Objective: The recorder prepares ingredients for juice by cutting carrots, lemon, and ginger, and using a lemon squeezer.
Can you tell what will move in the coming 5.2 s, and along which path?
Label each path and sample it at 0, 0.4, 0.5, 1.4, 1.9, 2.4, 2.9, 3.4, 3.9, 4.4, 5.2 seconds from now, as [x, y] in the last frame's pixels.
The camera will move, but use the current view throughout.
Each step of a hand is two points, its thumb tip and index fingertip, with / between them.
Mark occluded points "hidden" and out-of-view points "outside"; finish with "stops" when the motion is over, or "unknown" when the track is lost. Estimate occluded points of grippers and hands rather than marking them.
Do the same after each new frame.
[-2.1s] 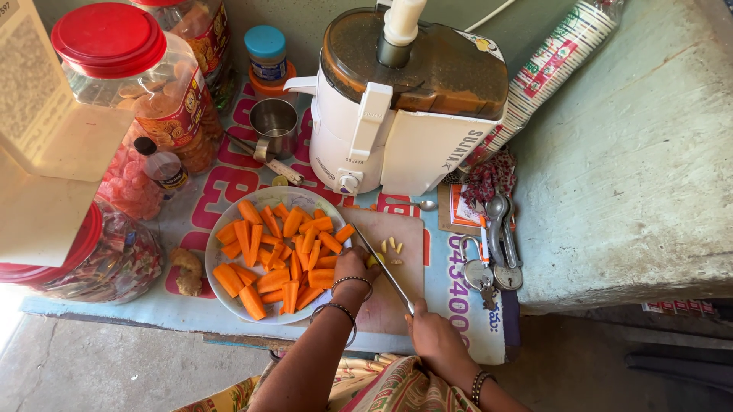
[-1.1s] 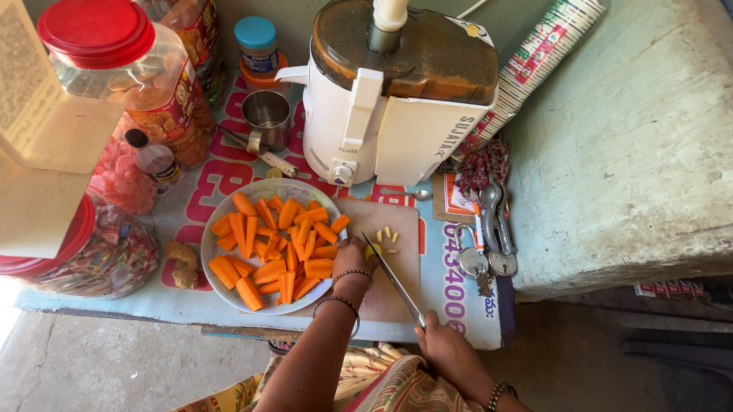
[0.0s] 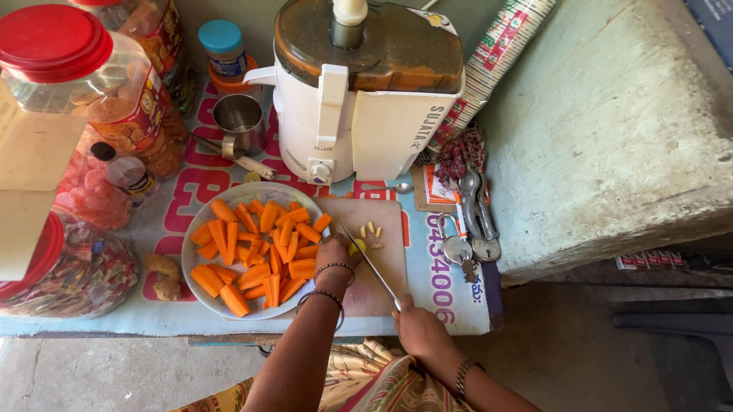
large knife with black handle: [378, 275] [384, 284] [391, 293] [442, 283] [432, 258] stops
lemon half: [354, 248] [353, 248] [352, 247] [353, 251] [361, 265] [365, 289] [355, 275] stops
lemon half: [361, 245] [362, 245] [361, 245] [362, 245] [371, 261] [380, 285] [394, 282] [386, 274] stops
lemon half: [252, 177] [252, 177] [252, 177] [252, 177] [252, 177] [252, 177] [252, 177] [252, 177] [259, 178] [266, 179] [362, 265]
left hand: [362, 256]/[348, 247] [359, 254]/[345, 244] [359, 254]/[345, 243] [364, 262]/[352, 240] [363, 276]/[360, 255] [370, 303]/[369, 278] [360, 287]/[354, 266] [319, 237]/[313, 231] [275, 179]/[240, 174] [280, 188]/[258, 176] [339, 269]/[338, 259]
right hand: [396, 313]/[409, 312] [403, 323]/[414, 321] [409, 333]/[422, 331] [455, 329]/[466, 310] [430, 289]/[436, 270] [385, 298]/[376, 272] [391, 293]/[391, 274] [384, 289]/[387, 255] [414, 303]/[422, 285] [411, 296]/[417, 282] [383, 242]/[385, 237]

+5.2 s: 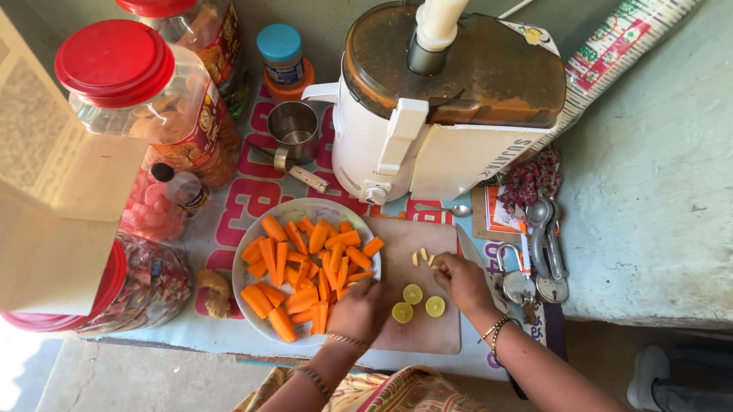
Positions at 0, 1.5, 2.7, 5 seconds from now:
lemon half: [435, 306] [435, 306] [442, 310] [463, 307]
small peeled ginger pieces: [425, 257] [329, 221] [339, 224] [339, 224]
left hand: [389, 304]/[389, 293] [283, 344]/[282, 337] [398, 332]/[392, 302] [426, 321]/[420, 283]
right hand: [435, 272]/[437, 266] [346, 221]/[338, 212] [439, 324]/[438, 300] outside

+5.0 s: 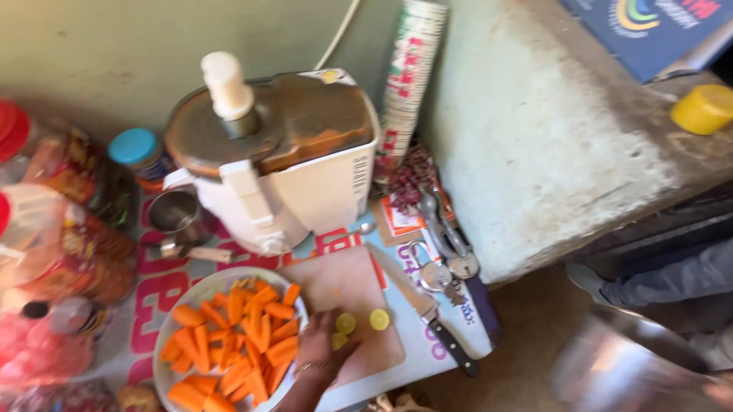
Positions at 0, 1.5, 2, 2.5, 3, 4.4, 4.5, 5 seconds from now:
squeezed lemon rind: hidden hidden hidden hidden hidden [319, 345] [384, 278] [464, 323]
steel pot with handle: [636, 366] [344, 260] [342, 269] stops
metal lemon squeezer: [439, 220] [439, 220] [442, 210] [456, 212] [362, 283] [324, 325] [313, 323] [289, 330]
maroon patterned cloth: [411, 180] [411, 180] [411, 180] [411, 190] [400, 213] stops
left hand: [357, 343]/[343, 309] [322, 350]/[316, 332] [270, 390]/[264, 384] [278, 351]/[275, 342] [362, 318]/[377, 307] [277, 376]/[331, 381] [287, 371]/[322, 381] [266, 385]/[297, 386]
right hand: [704, 368]/[706, 359] [343, 292]/[349, 284] [434, 233]/[452, 231] [470, 210]/[462, 224] [395, 319]/[374, 323] [336, 349]/[325, 320] [396, 278]/[389, 257] [468, 329]/[471, 306]

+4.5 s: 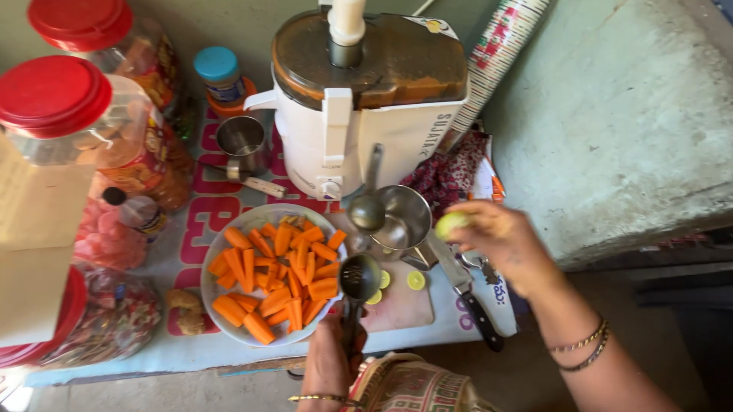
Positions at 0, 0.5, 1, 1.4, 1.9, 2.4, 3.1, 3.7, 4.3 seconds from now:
lemon half: [416, 280] [416, 280] [416, 280] [424, 284] [417, 220] [432, 249] [538, 275] [508, 274] [462, 222]
squeezed lemon rind: [451, 225] [492, 297] stops
metal lemon squeezer: [361, 265] [342, 265] [349, 283] [377, 276] [418, 235] [431, 232] [498, 251] [493, 255] [470, 202]
left hand: [336, 304]/[366, 319] [318, 312]/[344, 318] [320, 331]/[349, 341] [356, 337]/[354, 318] [396, 272]/[414, 289] [406, 265]/[427, 283] [467, 294]/[467, 292] [443, 285]/[471, 292] [418, 221]/[452, 233]
right hand: [457, 231]/[450, 211] [493, 303]/[499, 282] [417, 295]/[428, 271] [416, 295]/[422, 281] [423, 250]/[425, 218] [430, 255]/[415, 242] [474, 268]/[464, 236] [525, 75]/[458, 119] [477, 215]/[444, 237]

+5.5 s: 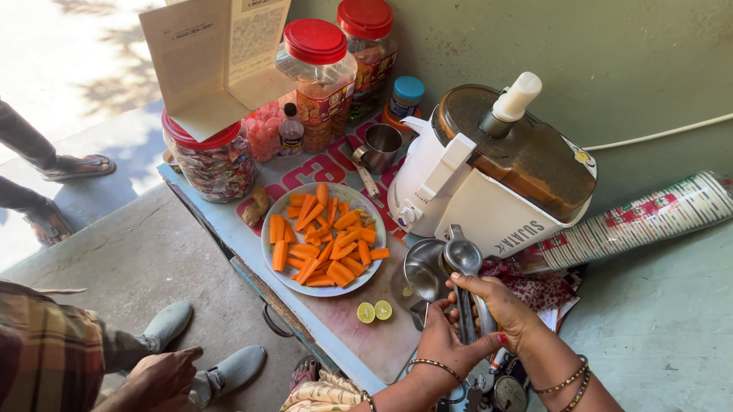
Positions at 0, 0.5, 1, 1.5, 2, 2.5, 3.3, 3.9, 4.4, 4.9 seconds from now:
metal lemon squeezer: [465, 268] [463, 269] [465, 265] [458, 258] [455, 256] [451, 253] [449, 256] [447, 256] [448, 252] [457, 250]
left hand: [502, 339]/[451, 303] [502, 340]/[453, 306] [494, 333]/[454, 299] [491, 318]/[463, 295] [486, 311]/[459, 298] [483, 309]/[458, 295] [484, 320]/[454, 301] stops
right hand: [459, 274]/[450, 288] [455, 278]/[450, 289] [454, 278]/[460, 288] [448, 271]/[456, 281] [447, 271]/[453, 280] [449, 244]/[446, 273] [450, 247]/[446, 279] [449, 248]/[445, 281] [450, 246]/[445, 276] [463, 241]/[450, 269]

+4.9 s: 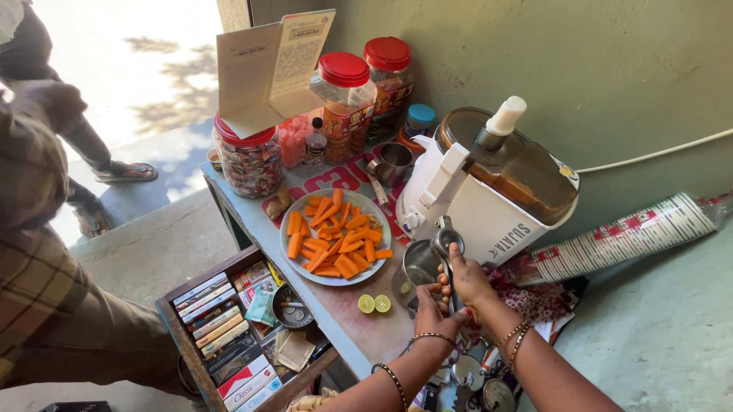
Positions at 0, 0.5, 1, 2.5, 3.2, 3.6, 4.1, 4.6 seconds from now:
lemon half: [383, 303] [383, 303] [383, 303] hidden hidden hidden [487, 282] [451, 222]
metal lemon squeezer: [449, 252] [451, 251] [436, 262] [448, 251] [447, 248] [447, 241] [438, 250] [435, 262]
left hand: [468, 312]/[440, 291] [461, 315]/[439, 290] [434, 281]/[435, 296] [420, 275]/[422, 300] [414, 266]/[416, 291] [414, 260]/[416, 285] [399, 265]/[403, 291] [393, 268]/[390, 294]
right hand: [455, 244]/[443, 270] [461, 245]/[440, 269] [436, 273]/[428, 282] [457, 354]/[457, 329] [394, 344]/[385, 317] [371, 337]/[370, 334] [476, 308]/[480, 292] [444, 268]/[462, 235]

